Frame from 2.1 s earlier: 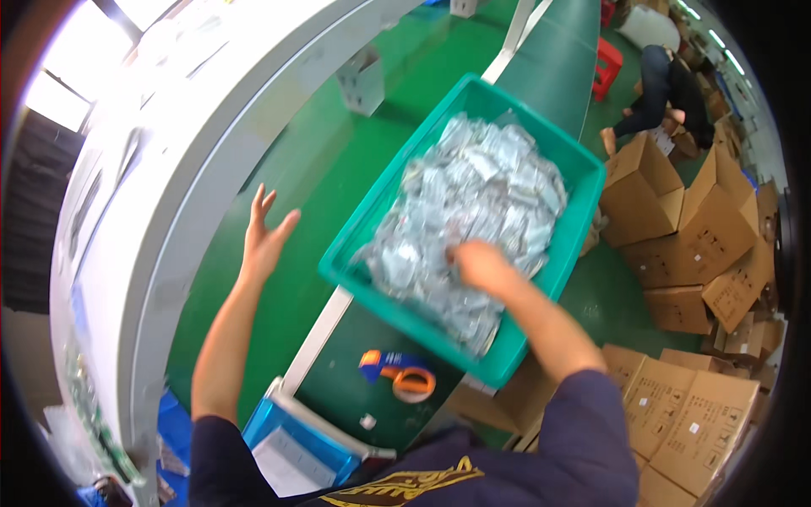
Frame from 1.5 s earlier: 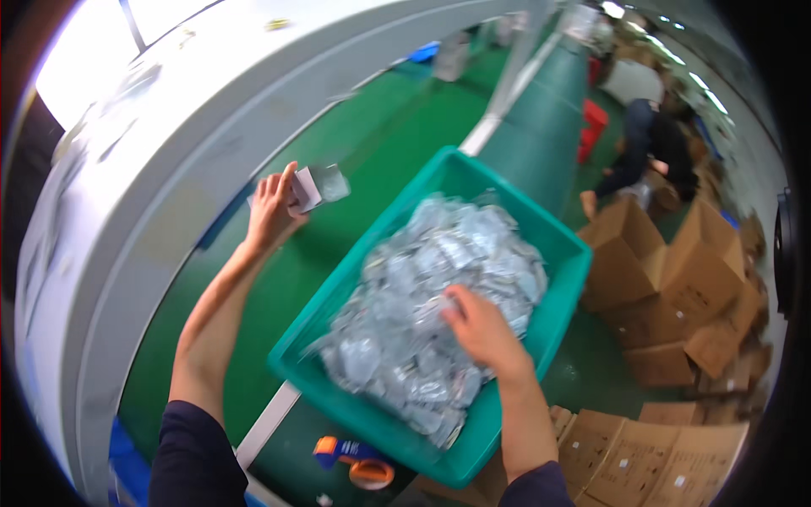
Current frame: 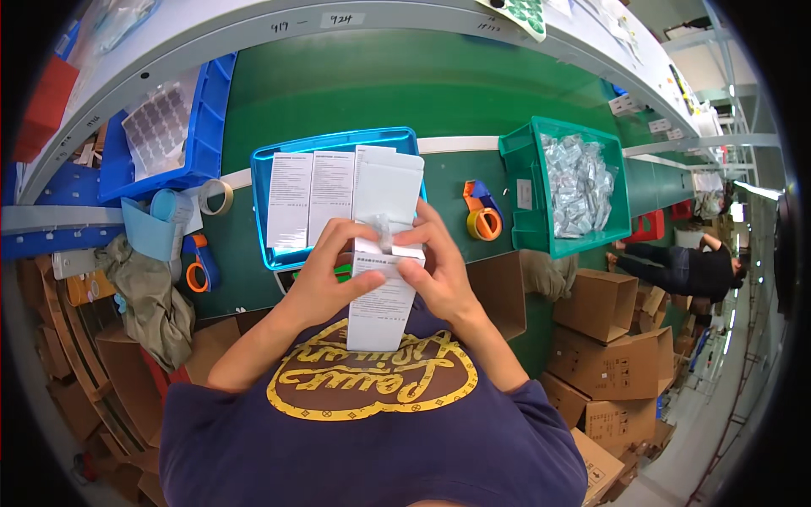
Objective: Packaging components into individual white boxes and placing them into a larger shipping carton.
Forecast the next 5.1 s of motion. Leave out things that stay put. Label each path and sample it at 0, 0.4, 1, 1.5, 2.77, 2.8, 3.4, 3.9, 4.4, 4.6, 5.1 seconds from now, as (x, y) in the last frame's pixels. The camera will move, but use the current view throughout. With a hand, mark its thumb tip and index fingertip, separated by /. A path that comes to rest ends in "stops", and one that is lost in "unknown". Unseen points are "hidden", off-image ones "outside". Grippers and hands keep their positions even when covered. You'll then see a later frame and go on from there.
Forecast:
white product box: (383, 289) (377, 289) (391, 287) (404, 187) (411, 195) stops
orange and blue dispenser with yellow tape: (480, 212) (480, 212) (480, 212) (480, 212) (479, 245) (474, 246) (457, 297) (452, 277) (414, 273) (421, 277) (426, 277)
left hand: (382, 283)/(374, 237) (380, 283)/(367, 228) (388, 260)/(384, 216) (342, 210)/(343, 178) (425, 302)/(435, 240) (415, 306)/(421, 247) (377, 344)/(355, 287) (369, 347)/(346, 275) (366, 294)/(369, 242) (380, 318)/(387, 268) (373, 314)/(377, 277)
right hand: (394, 269)/(397, 236) (392, 251)/(395, 209) (411, 256)/(402, 232) (418, 142)/(414, 140) (460, 296)/(487, 220) (453, 301)/(481, 224) (402, 356)/(441, 250) (402, 332)/(431, 251) (451, 260)/(396, 239) (454, 262)/(401, 244) (460, 273)/(417, 235)

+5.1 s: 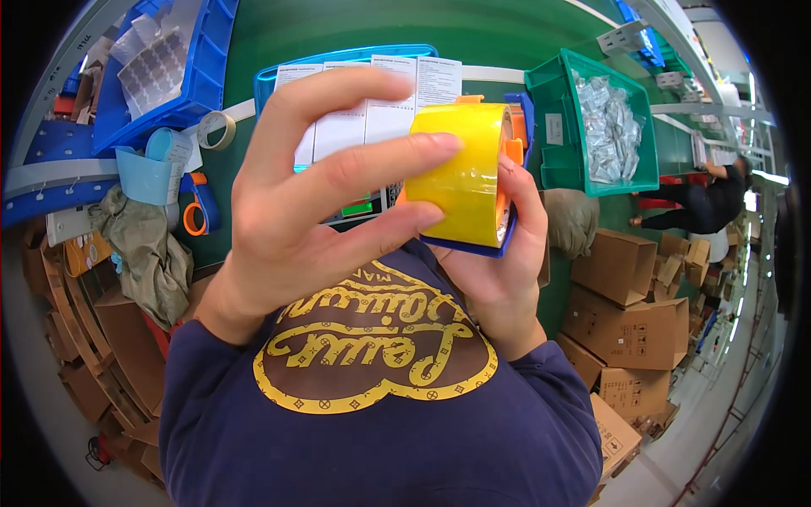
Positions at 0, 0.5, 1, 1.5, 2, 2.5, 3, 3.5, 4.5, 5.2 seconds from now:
orange and blue dispenser with yellow tape: (469, 171) (472, 181) (478, 182) (471, 182) (479, 187) (519, 173) (535, 180) (503, 175) (470, 206) (493, 191)
left hand: (408, 198)/(419, 127) (418, 215)/(465, 177) (412, 203)/(449, 179) (416, 203)/(459, 174) (415, 185)/(450, 180) (428, 198)/(445, 171) (396, 182)/(428, 182) (412, 180)/(412, 118) (423, 167)/(440, 146) (417, 210)/(430, 186)
right hand: (517, 158)/(458, 114) (501, 161)/(443, 127) (497, 163)/(445, 133) (496, 160)/(437, 131) (499, 166)/(450, 140) (555, 174)/(522, 118) (554, 189)/(517, 148) (533, 180)/(493, 135) (532, 195)/(484, 151) (519, 185)/(483, 163)

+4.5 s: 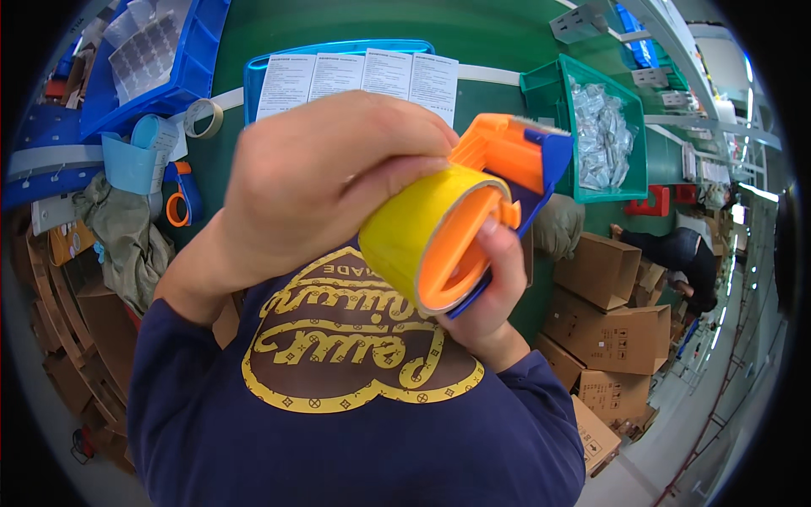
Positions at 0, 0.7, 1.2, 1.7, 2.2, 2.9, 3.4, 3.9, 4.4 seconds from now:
orange and blue dispenser with yellow tape: (461, 215) (486, 201) (493, 201) (489, 202) (476, 217) (527, 215) (515, 223) (528, 224) (525, 234)
left hand: (416, 174)/(436, 154) (406, 218)/(423, 195) (422, 213)/(439, 187) (425, 211)/(440, 190) (413, 200)/(425, 186) (425, 260)/(443, 237) (401, 233)/(405, 211) (414, 334)/(455, 259) (415, 238)/(412, 226)
right hand: (525, 206)/(478, 158) (511, 194)/(476, 169) (513, 198)/(475, 166) (513, 199)/(484, 176) (481, 228)/(436, 200) (538, 232)/(498, 179) (516, 265)/(462, 197) (481, 269)/(497, 199) (476, 269)/(506, 180)

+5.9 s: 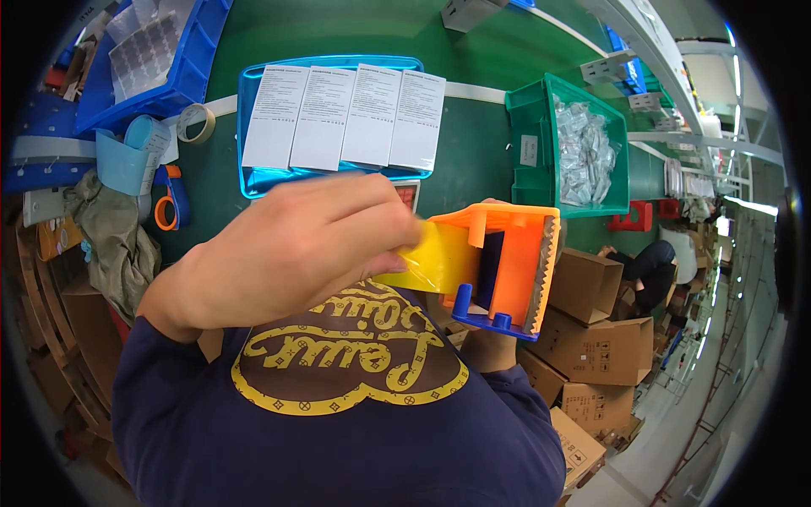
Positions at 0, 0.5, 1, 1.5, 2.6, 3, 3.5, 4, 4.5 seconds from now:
orange and blue dispenser with yellow tape: (479, 264) (431, 281) (444, 248) (468, 258) (412, 317) (467, 293) (426, 283) (407, 277) (425, 267)
strip of clear tape: hidden hidden hidden hidden (365, 282) (343, 311) (347, 275) (399, 214) (376, 248)
left hand: (386, 274)/(391, 250) (376, 271)/(401, 258) (385, 257)/(390, 231) (377, 291)/(403, 271) (382, 270)/(370, 260) (368, 302)/(345, 282) (331, 269)/(319, 263) (386, 224)/(390, 209) (337, 262)/(361, 258)
right hand: (406, 301)/(471, 209) (447, 327)/(404, 252) (462, 289)/(411, 218) (450, 310)/(451, 200) (387, 362)/(405, 267) (422, 319)/(462, 238) (418, 343)/(435, 211) (397, 323)/(423, 214) (412, 290)/(454, 215)

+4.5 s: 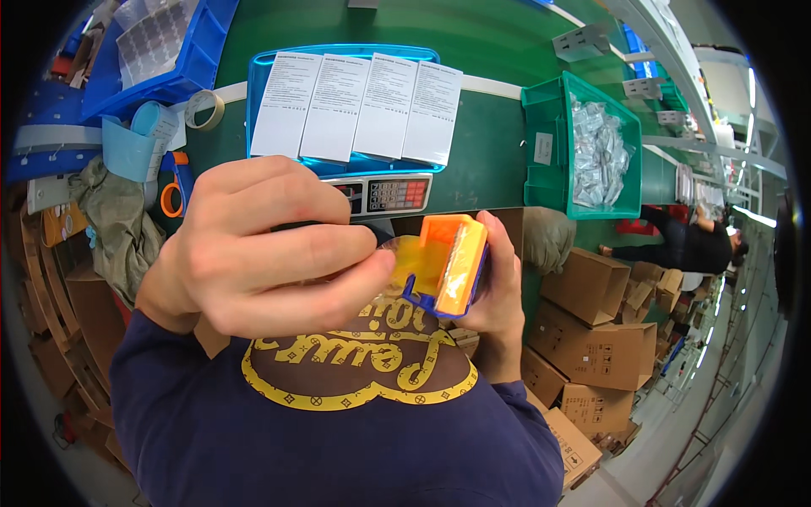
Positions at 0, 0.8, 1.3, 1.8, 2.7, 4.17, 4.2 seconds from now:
orange and blue dispenser with yellow tape: (437, 266) (471, 289) (415, 305) (537, 223) (505, 151) stops
strip of clear tape: (390, 247) (341, 148) (499, 93) (320, 95) (285, 117) hidden hidden
white product box: (364, 4) (364, 4) (364, 4) (364, 4) (364, 4) outside outside
left hand: (348, 259)/(375, 258) (282, 83)/(290, 87) (495, 109)/(485, 113) (356, 55)/(375, 56) (295, 73)/(292, 96) outside outside
right hand: (421, 288)/(470, 214) (496, 307)/(452, 233) (453, 325)/(387, 268) (550, 258)/(530, 178) (521, 160)/(533, 151) (511, 230)/(506, 235) (513, 227)/(510, 231)

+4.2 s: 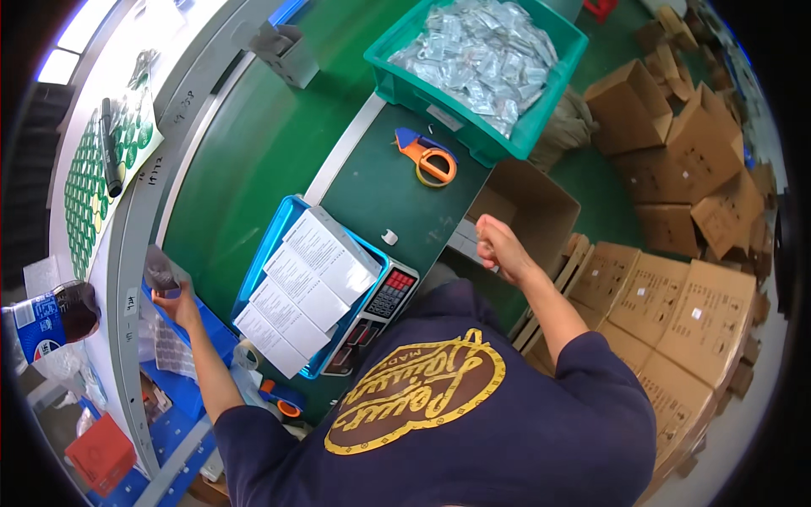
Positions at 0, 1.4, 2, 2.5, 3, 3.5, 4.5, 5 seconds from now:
strip of clear tape: hidden (336, 457) (314, 457) (291, 465) (93, 389) stops
white product box: (163, 273) (290, 408) stops
white product box: (286, 55) (286, 55) (286, 55) (286, 55) (286, 55) (286, 55) (297, 141) (294, 322)
small bagged component: hidden hidden hidden hidden hidden hidden (454, 97) (276, 341)
left hand: (176, 288)/(151, 300) (337, 472)/(314, 445) (318, 470)/(303, 469) (291, 463)/(291, 465) (97, 395)/(89, 387) (199, 328)/(187, 321) (326, 168)/(254, 144) (334, 299)/(240, 327)
right hand: (479, 228)/(478, 237) (335, 454)/(323, 454) (313, 447)/(311, 446) (302, 459)/(304, 461) (314, 359)/(287, 341) (485, 81)/(481, 61) (465, 74)/(492, 51) (298, 353)/(292, 349)

